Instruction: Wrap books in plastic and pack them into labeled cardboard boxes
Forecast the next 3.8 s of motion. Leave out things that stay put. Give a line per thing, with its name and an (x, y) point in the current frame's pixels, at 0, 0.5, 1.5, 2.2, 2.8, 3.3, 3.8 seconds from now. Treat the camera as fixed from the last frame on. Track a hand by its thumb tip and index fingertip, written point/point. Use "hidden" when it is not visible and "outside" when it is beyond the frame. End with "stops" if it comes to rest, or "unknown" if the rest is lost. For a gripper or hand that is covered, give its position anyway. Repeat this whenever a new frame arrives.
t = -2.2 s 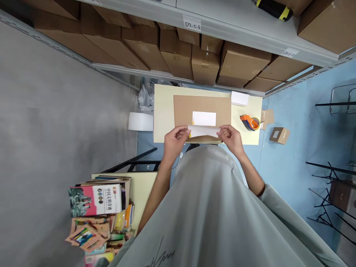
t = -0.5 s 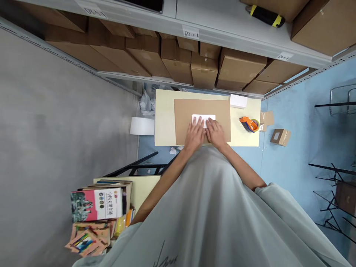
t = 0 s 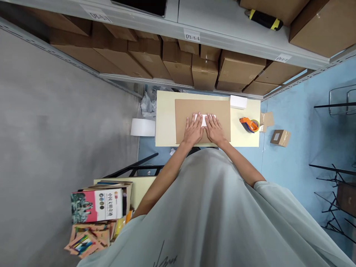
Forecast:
white label sticker: (204, 120) (204, 120) (204, 113) hidden hidden hidden hidden
left hand: (203, 128)/(202, 116) (204, 137)/(205, 126) (187, 138)/(181, 131) unknown
right hand: (206, 127)/(205, 117) (208, 135)/(204, 126) (225, 134)/(229, 124) (232, 116)/(228, 113) (232, 121)/(231, 122) (226, 111)/(225, 113) (223, 122)/(223, 121)

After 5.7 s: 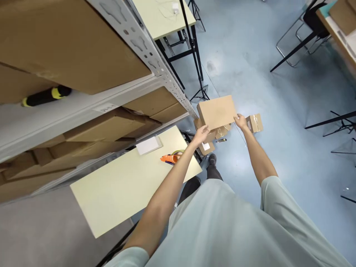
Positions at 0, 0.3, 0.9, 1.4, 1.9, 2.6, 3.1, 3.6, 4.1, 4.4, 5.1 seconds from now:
brown cardboard box: (217, 113) (243, 86) stops
black and yellow utility knife: (221, 140) (221, 140) (221, 140) (221, 140) (221, 140) (219, 142) (228, 151) (190, 168) (178, 171) (167, 182) hidden
left hand: (210, 129)/(210, 125) (196, 160)/(198, 161) (155, 216)/(161, 211) (186, 192)/(187, 190) (217, 155)/(219, 154) (219, 145)/(217, 144) (229, 154)/(228, 154) (194, 171)/(192, 174) (160, 221)/(165, 215) outside/(122, 266) outside
right hand: (233, 115)/(235, 114) (217, 130)/(217, 131) (183, 178)/(187, 175) (210, 175)/(212, 173) (225, 152)/(224, 151) (221, 142)/(221, 141) (231, 155)/(230, 155) (199, 174)/(198, 169) (187, 177)/(186, 173) (163, 198)/(166, 190) outside

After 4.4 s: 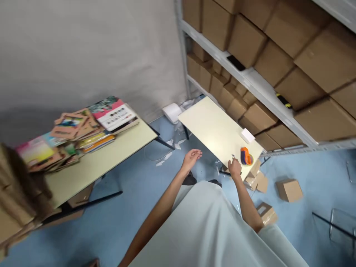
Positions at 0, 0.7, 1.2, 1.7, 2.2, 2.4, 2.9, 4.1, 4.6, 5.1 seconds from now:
black and yellow utility knife: (233, 158) hidden hidden (235, 165) stops
pink and white book: (113, 113) (113, 113) (113, 116) (112, 105) (171, 116) (187, 120) (218, 125) (210, 107) (210, 110) (213, 115)
left hand: (203, 151)/(200, 152) (94, 148)/(99, 153) (107, 127)/(107, 128) (94, 106)/(85, 96) (156, 104)/(161, 108) (175, 107)/(180, 112) (216, 115)/(213, 118) (202, 97)/(204, 101) (205, 102)/(206, 107) (209, 108)/(210, 114)
right hand: (231, 161)/(232, 160) (134, 126)/(137, 127) (125, 118)/(131, 118) (114, 97)/(124, 102) (181, 113)/(198, 116) (194, 127)/(197, 130) (231, 128)/(228, 132) (216, 109)/(218, 114) (215, 105)/(216, 112) (218, 111)/(218, 116)

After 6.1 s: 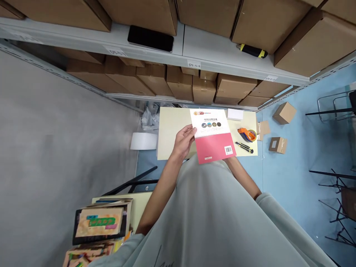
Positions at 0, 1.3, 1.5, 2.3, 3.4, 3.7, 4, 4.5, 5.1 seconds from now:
pink and white book: (212, 135) (207, 134) (207, 134) (174, 127) (173, 121) stops
translucent plastic wrap sheet: hidden hidden hidden hidden (167, 149) (167, 148) (164, 147) (183, 142) (201, 141)
left hand: (197, 129)/(196, 127) (201, 138)/(196, 128) (195, 138)/(195, 133) unknown
right hand: (219, 133)/(212, 140) (214, 130)/(211, 129) (217, 131)/(213, 130) (183, 130)/(183, 128) (183, 145)/(185, 144) (178, 145)/(179, 149) (171, 146)/(176, 152) (206, 145)/(211, 150) (218, 142)/(221, 145)

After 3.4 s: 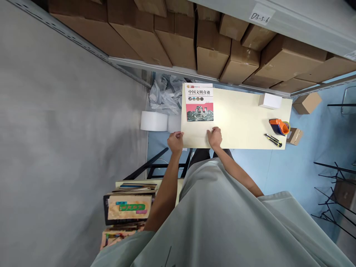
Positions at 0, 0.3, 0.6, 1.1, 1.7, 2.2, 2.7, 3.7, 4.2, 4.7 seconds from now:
pink and white book: (199, 102) (199, 102) (199, 102) (199, 102) (199, 102) (200, 101) (213, 112) (235, 129) (237, 130) (245, 129)
translucent plastic wrap sheet: (195, 136) (195, 134) (197, 135) (229, 133) (235, 130) (235, 125) (235, 124) (232, 129) (232, 129) (236, 129)
left hand: (182, 133)/(181, 133) (180, 134)/(181, 134) (179, 137)/(180, 137) (215, 137)/(214, 137) (218, 133)/(219, 130) (200, 116)/(197, 111) unknown
right hand: (208, 131)/(210, 130) (204, 131)/(206, 136) (204, 134)/(209, 140) (247, 137)/(250, 143) (246, 131)/(250, 135) (247, 132)/(250, 136) (246, 132)/(249, 135) (245, 131)/(247, 134) (244, 130)/(249, 135) (253, 131)/(252, 136)

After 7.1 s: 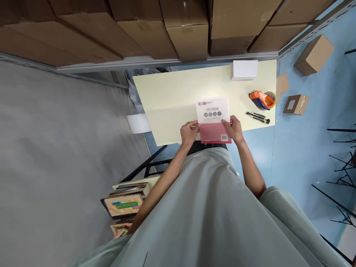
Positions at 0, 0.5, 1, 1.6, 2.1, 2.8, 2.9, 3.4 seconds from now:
pink and white book: (214, 121) (231, 114) (221, 114) (203, 116) (201, 118) (238, 115) (237, 114) (223, 114)
translucent plastic wrap sheet: (189, 122) (205, 117) (199, 114) (190, 117) (192, 118) (213, 116) (212, 117) (203, 119)
left hand: (200, 124)/(199, 122) (218, 118)/(220, 117) (216, 119)/(219, 119) (192, 122)/(194, 121) (191, 123)/(190, 118) (224, 120)/(220, 114) (227, 120)/(223, 113) (223, 120)/(221, 117)
right hand: (222, 120)/(228, 123) (240, 113)/(246, 114) (222, 116)/(224, 116) (201, 121)/(204, 116) (207, 122)/(208, 120) (245, 117)/(243, 112) (244, 117)/(244, 113) (223, 120)/(226, 120)

